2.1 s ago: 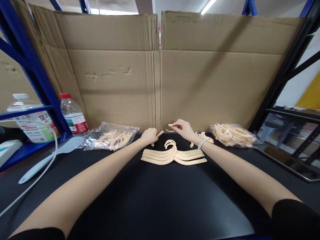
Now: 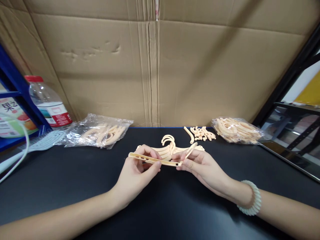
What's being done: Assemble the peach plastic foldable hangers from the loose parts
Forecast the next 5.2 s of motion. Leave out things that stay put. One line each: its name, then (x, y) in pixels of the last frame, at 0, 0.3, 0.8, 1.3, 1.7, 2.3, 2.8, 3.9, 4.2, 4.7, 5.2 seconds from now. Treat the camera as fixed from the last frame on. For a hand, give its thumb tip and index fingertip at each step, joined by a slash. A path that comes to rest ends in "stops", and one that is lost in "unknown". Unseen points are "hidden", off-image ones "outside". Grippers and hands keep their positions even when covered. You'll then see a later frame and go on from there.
peach plastic hanger arm: (154, 161) (156, 163) (158, 169) (158, 175) (158, 174) (156, 159) (156, 159) (150, 150) (152, 149) (153, 154) (154, 157)
peach plastic hanger hook: (189, 152) (186, 148) (187, 149) (189, 152) (190, 158) (189, 151) (165, 150) (161, 156) (165, 149) (169, 155) (171, 160)
peach plastic hanger arm: (190, 134) (190, 134) (190, 134) (190, 134) (190, 134) (190, 134) (190, 134) (179, 139) (180, 140) (190, 152) (190, 157)
left hand: (163, 162)/(156, 161) (165, 165)/(157, 166) (166, 170)/(160, 171) (167, 174)/(162, 179) (169, 176)/(161, 179) (165, 159)/(163, 155) (164, 155)/(162, 152) (164, 155)/(160, 149) (169, 166)/(162, 164) (172, 174)/(162, 168) (173, 176)/(164, 170)
right hand: (181, 162)/(181, 161) (181, 161)/(181, 163) (180, 161)/(182, 162) (179, 162)/(185, 163) (180, 164)/(186, 165) (179, 166)/(182, 165) (195, 138)/(188, 138) (192, 148)/(186, 151) (188, 157)/(187, 151) (179, 170)/(177, 166) (177, 175)/(175, 171)

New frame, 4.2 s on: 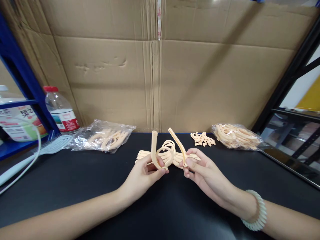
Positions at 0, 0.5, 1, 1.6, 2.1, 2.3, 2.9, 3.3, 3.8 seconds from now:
peach plastic hanger arm: (154, 153) (154, 157) (156, 161) (154, 159) (152, 157) (149, 153) (152, 172) (155, 169) (157, 171)
peach plastic hanger hook: (166, 153) (169, 159) (171, 163) (173, 160) (168, 151) (163, 139) (171, 152) (175, 153) (176, 155)
peach plastic hanger arm: (179, 145) (189, 156) (189, 161) (187, 159) (191, 160) (193, 154) (191, 170) (192, 170) (186, 174)
left hand: (170, 169)/(163, 167) (172, 176)/(163, 171) (173, 179)/(164, 173) (173, 177)/(163, 172) (171, 171)/(162, 167) (158, 152)/(152, 151) (147, 170)/(144, 169) (147, 165)/(145, 170) (161, 178)/(163, 157)
right hand: (187, 160)/(186, 155) (179, 173)/(176, 169) (177, 177)/(175, 174) (175, 182)/(174, 177) (180, 172)/(181, 165) (190, 159)/(191, 153) (196, 173)/(197, 169) (199, 171)/(197, 169) (184, 177)/(181, 155)

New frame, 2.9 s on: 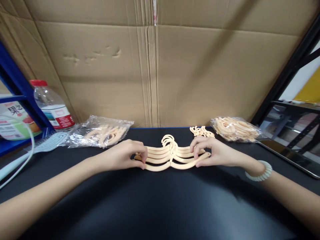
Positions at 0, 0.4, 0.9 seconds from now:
peach plastic hanger arm: (191, 164) (192, 164) (186, 168)
left hand: (146, 165)/(143, 165) (147, 161)/(144, 165) (161, 173)/(162, 152)
right hand: (196, 166)/(197, 162) (198, 164)/(196, 162) (183, 170)/(181, 150)

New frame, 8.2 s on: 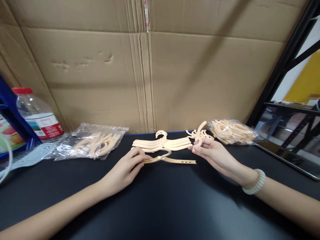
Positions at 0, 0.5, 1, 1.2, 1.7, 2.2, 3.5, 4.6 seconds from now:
peach plastic hanger arm: (147, 161) (145, 158) (143, 156) (143, 156) (144, 156) (144, 158) (143, 156) (140, 177)
peach plastic hanger hook: (166, 153) (155, 137) (152, 135) (152, 135) (154, 137) (154, 138) (150, 125) (156, 157)
peach plastic hanger arm: (179, 161) (176, 157) (175, 153) (175, 153) (176, 154) (176, 155) (175, 143) (181, 170)
small peach hanger end clip: (199, 134) (197, 142) (197, 141) (197, 141) (197, 142) (199, 143) (206, 136) (208, 166)
left hand: (143, 161)/(153, 161) (142, 159)/(148, 158) (142, 158)/(147, 154) (142, 158)/(147, 155) (142, 158)/(148, 155) (142, 158)/(149, 156) (140, 158)/(148, 149) (135, 178)/(135, 181)
right hand: (193, 148)/(198, 147) (192, 149)/(195, 150) (193, 148)/(196, 151) (192, 148)/(196, 151) (191, 150)/(194, 152) (192, 151)/(195, 153) (196, 143)/(194, 141) (208, 166)/(210, 163)

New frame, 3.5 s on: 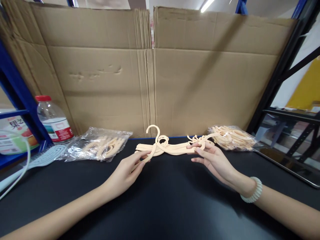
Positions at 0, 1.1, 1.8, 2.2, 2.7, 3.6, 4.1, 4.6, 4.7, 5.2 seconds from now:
peach plastic hanger arm: (147, 159) (143, 181) (140, 182) stops
peach plastic hanger hook: (154, 130) (158, 163) stops
peach plastic hanger arm: (177, 147) (182, 175) stops
small peach hanger end clip: (205, 142) (207, 173) stops
left hand: (144, 161)/(151, 153) (139, 179)/(139, 183) (142, 167)/(139, 170) (142, 167)/(139, 170) (142, 166)/(140, 169) (143, 165)/(140, 169) (143, 164)/(140, 168) (139, 158)/(140, 159) (137, 156)/(140, 155) (136, 156)/(140, 153)
right hand: (196, 148)/(194, 146) (207, 170)/(210, 168) (203, 161)/(211, 165) (200, 160)/(209, 164) (199, 159)/(207, 163) (198, 158)/(207, 162) (197, 158)/(207, 162) (197, 158)/(207, 161) (197, 157)/(203, 160) (197, 155)/(193, 156)

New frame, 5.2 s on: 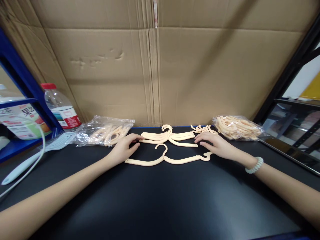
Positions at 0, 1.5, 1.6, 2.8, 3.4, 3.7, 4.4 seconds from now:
peach foldable hanger: (169, 139) (167, 131) (167, 131) (160, 122) (163, 126) (164, 127) (166, 130)
small peach hanger end clip: hidden hidden hidden (202, 128) (197, 125) (205, 125) (204, 131)
right hand: (200, 143)/(195, 144) (199, 144)/(191, 140) (199, 144)/(191, 139) (206, 128)/(198, 125) (205, 130)/(207, 126) (201, 136)/(202, 128) (198, 135)/(200, 138)

